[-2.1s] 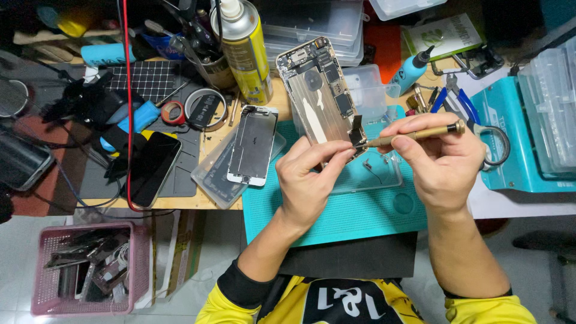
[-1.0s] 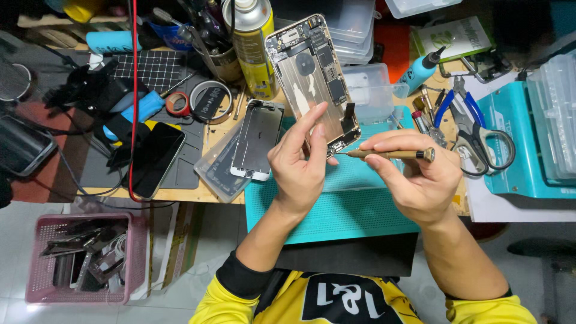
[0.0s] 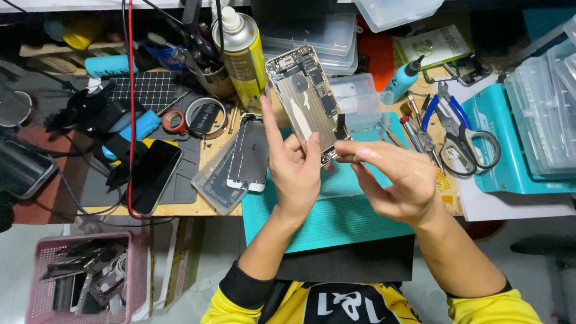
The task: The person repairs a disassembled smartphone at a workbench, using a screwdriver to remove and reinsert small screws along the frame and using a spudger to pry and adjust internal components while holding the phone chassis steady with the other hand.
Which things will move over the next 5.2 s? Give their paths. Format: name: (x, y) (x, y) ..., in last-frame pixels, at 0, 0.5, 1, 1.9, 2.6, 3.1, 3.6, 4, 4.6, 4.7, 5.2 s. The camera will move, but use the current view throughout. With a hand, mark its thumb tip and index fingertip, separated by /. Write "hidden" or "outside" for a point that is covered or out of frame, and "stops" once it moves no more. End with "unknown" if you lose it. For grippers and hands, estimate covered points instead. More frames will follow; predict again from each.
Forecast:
gold smartphone chassis: (308, 105) (304, 103) (296, 119) (294, 125) (289, 126) (250, 135) (252, 142) (265, 138) (276, 136) (283, 135) (311, 137)
gold precision screwdriver: (358, 158) (368, 149) (378, 139) (386, 131) (370, 139) (412, 128) (392, 138) (394, 139) (400, 139) (408, 141) (412, 155)
left hand: (315, 137)/(260, 102) (318, 132)/(311, 118) (323, 138)/(333, 129) (322, 140)/(332, 131) (317, 140)/(321, 126) (281, 142)/(290, 130) (286, 150)/(291, 145) (299, 151)/(305, 142) (308, 149)/(315, 137) (313, 151)/(323, 139) (332, 155)/(345, 143)
right hand: (355, 166)/(360, 148) (354, 152)/(360, 141) (371, 138)/(391, 123) (374, 129)/(396, 104) (369, 140)/(382, 124) (404, 132)/(406, 124) (381, 148)/(386, 138) (383, 148)/(390, 138) (387, 148)/(394, 135) (396, 148)/(412, 133) (392, 163)/(415, 147)

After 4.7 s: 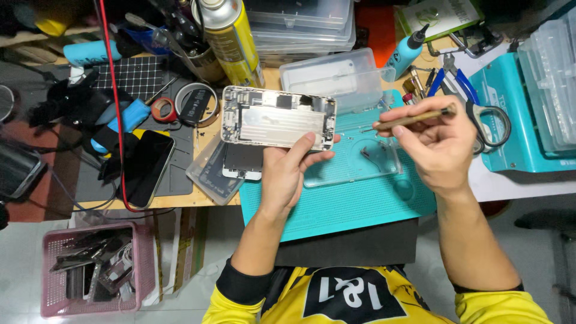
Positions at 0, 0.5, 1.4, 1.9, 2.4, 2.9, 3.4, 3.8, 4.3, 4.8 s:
gold smartphone chassis: (278, 119) (308, 120) (304, 120) (289, 123) (268, 123) (268, 125) (265, 121) (264, 121) (278, 117) (233, 122)
gold precision screwdriver: (410, 120) (414, 134) (410, 136) (393, 144) (365, 124) (363, 123) (357, 119) (350, 123) (361, 121) (371, 126)
left hand: (310, 134)/(320, 121) (331, 138)/(344, 124) (327, 138)/(342, 126) (326, 136)/(333, 129) (311, 128)/(316, 116) (310, 126)/(311, 115) (306, 125)/(308, 114) (304, 124)/(304, 112) (317, 124)/(316, 119) (272, 128)/(276, 122)
right hand: (398, 128)/(414, 111) (394, 144)/(418, 126) (391, 147)/(413, 128) (375, 150)/(409, 118) (353, 121)/(377, 99) (354, 123)/(367, 93) (351, 126)/(362, 93) (349, 124)/(354, 108) (362, 127)/(388, 87) (364, 138)/(366, 130)

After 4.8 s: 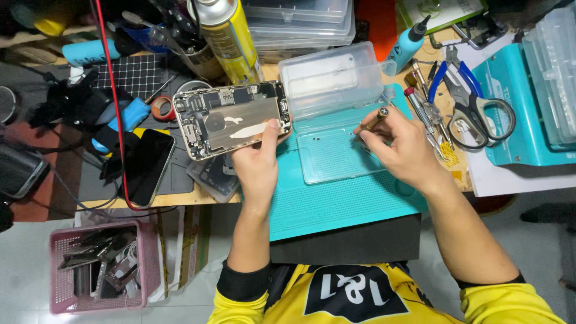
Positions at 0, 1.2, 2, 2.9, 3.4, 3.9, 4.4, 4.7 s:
gold smartphone chassis: (233, 120) (264, 117) (278, 115) (315, 125) (331, 141) (331, 150) (338, 145) (343, 150)
gold precision screwdriver: (373, 121) (425, 104) (379, 109) (375, 104) (381, 103) (378, 112) (383, 102) (380, 100)
left hand: (272, 124)/(276, 119) (299, 128)/(314, 116) (308, 132)/(314, 125) (328, 158)/(329, 153) (338, 134)/(335, 115) (335, 115)/(333, 104) (326, 113)/(323, 98) (324, 120)/(327, 98)
right hand: (365, 133)/(367, 125) (416, 107)/(419, 100) (374, 115)/(378, 108) (351, 116)/(345, 110) (355, 115)/(362, 115) (353, 124)/(361, 126) (356, 113)/(364, 113) (351, 113)/(355, 108)

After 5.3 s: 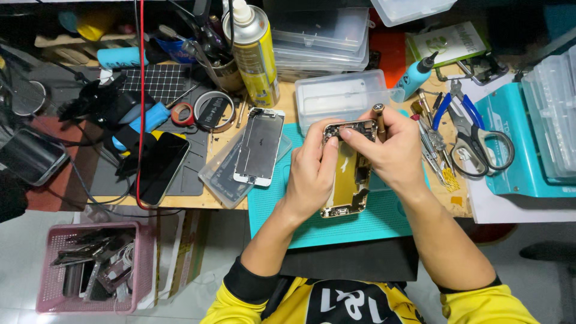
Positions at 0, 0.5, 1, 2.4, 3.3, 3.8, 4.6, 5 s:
gold smartphone chassis: (347, 168) (344, 167) (319, 159) (298, 160) (306, 146) (345, 158) (341, 151) (313, 138)
gold precision screwdriver: (380, 122) (379, 124) (433, 109) (386, 155) (408, 140) (410, 139) (383, 144) (397, 143)
small metal bracket: hidden hidden hidden (370, 164) (374, 144) (368, 145) (351, 146) (317, 125)
left hand: (334, 139)/(338, 122) (331, 132)/(336, 116) (307, 122)/(310, 108) (289, 133)/(294, 116) (305, 141)/(297, 112) (347, 161)/(345, 143) (344, 151)/(340, 144) (310, 132)/(309, 124)
right hand: (345, 131)/(354, 128) (355, 135)/(355, 121) (431, 98)/(402, 104) (376, 164)/(383, 164) (383, 149)/(382, 145) (379, 150)/(377, 142) (362, 142)/(367, 140) (379, 147)/(383, 141)

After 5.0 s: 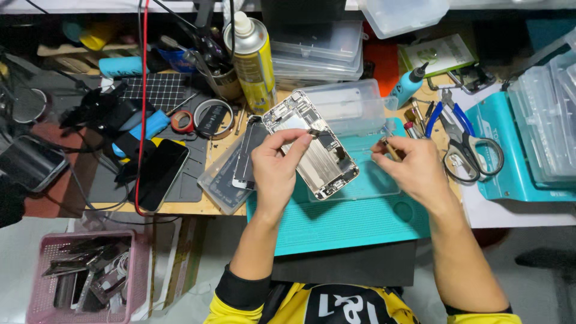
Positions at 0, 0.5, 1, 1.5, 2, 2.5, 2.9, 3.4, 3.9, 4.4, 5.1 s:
gold smartphone chassis: (311, 145) (318, 146) (336, 145) (335, 146) (348, 140) (343, 146) (335, 149) (331, 150) (330, 150) (330, 150) (327, 154)
gold precision screwdriver: (392, 150) (364, 130) (392, 135) (424, 165) (401, 167) (386, 164) (381, 162) (372, 162) (371, 160) (369, 164) (367, 166)
small metal bracket: (314, 132) (328, 131) (365, 129) (396, 140) (387, 145) (372, 141) (366, 140) (360, 140) (360, 139) (360, 140) (356, 143)
left hand: (307, 139)/(306, 131) (319, 138)/(317, 132) (337, 151)/(308, 100) (329, 146)/(329, 131) (364, 154)/(361, 142) (359, 158)/(360, 150) (348, 157)/(348, 150) (345, 157)/(343, 151) (344, 156)/(343, 149) (345, 156)/(346, 149) (352, 158)/(346, 150)
right hand: (374, 154)/(378, 148) (342, 137)/(344, 123) (372, 135)/(377, 130) (400, 157)/(407, 155) (392, 161)/(395, 151) (380, 156)/(382, 147) (376, 158)/(377, 147) (370, 158)/(372, 147) (371, 158)/(370, 145) (371, 161)/(369, 145) (369, 164)/(364, 146)

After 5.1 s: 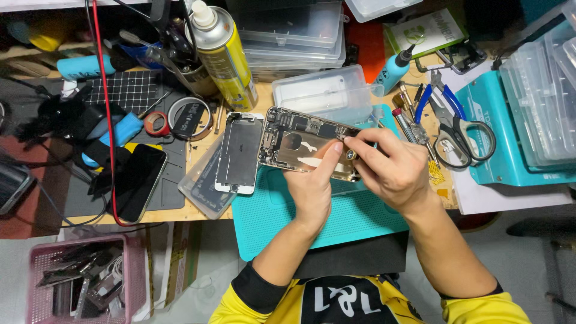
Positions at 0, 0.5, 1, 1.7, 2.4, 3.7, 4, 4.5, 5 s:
gold smartphone chassis: (313, 146) (307, 145) (301, 138) (299, 141) (298, 142) (295, 140) (296, 140) (297, 137) (292, 132)
gold precision screwdriver: (355, 157) (349, 162) (390, 141) (364, 148) (364, 144) (358, 147) (359, 146) (346, 147) (329, 142)
small metal bracket: (342, 133) (334, 133) hidden hidden hidden (323, 135) (325, 130) (320, 130) (311, 134)
left hand: (339, 149)/(333, 140) (331, 144)/(322, 137) (322, 139)/(312, 132) (325, 142)/(316, 136) (323, 146)/(312, 131) (312, 140)/(309, 134) (319, 143)/(317, 135) (309, 140)/(310, 133) (304, 138)/(309, 131)
right hand: (357, 155)/(350, 137) (350, 157)/(340, 140) (365, 135)/(363, 121) (336, 152)/(342, 128) (339, 148)/(339, 129) (333, 143)/(339, 139) (332, 141)/(340, 122) (330, 138)/(330, 129) (316, 139)/(314, 127)

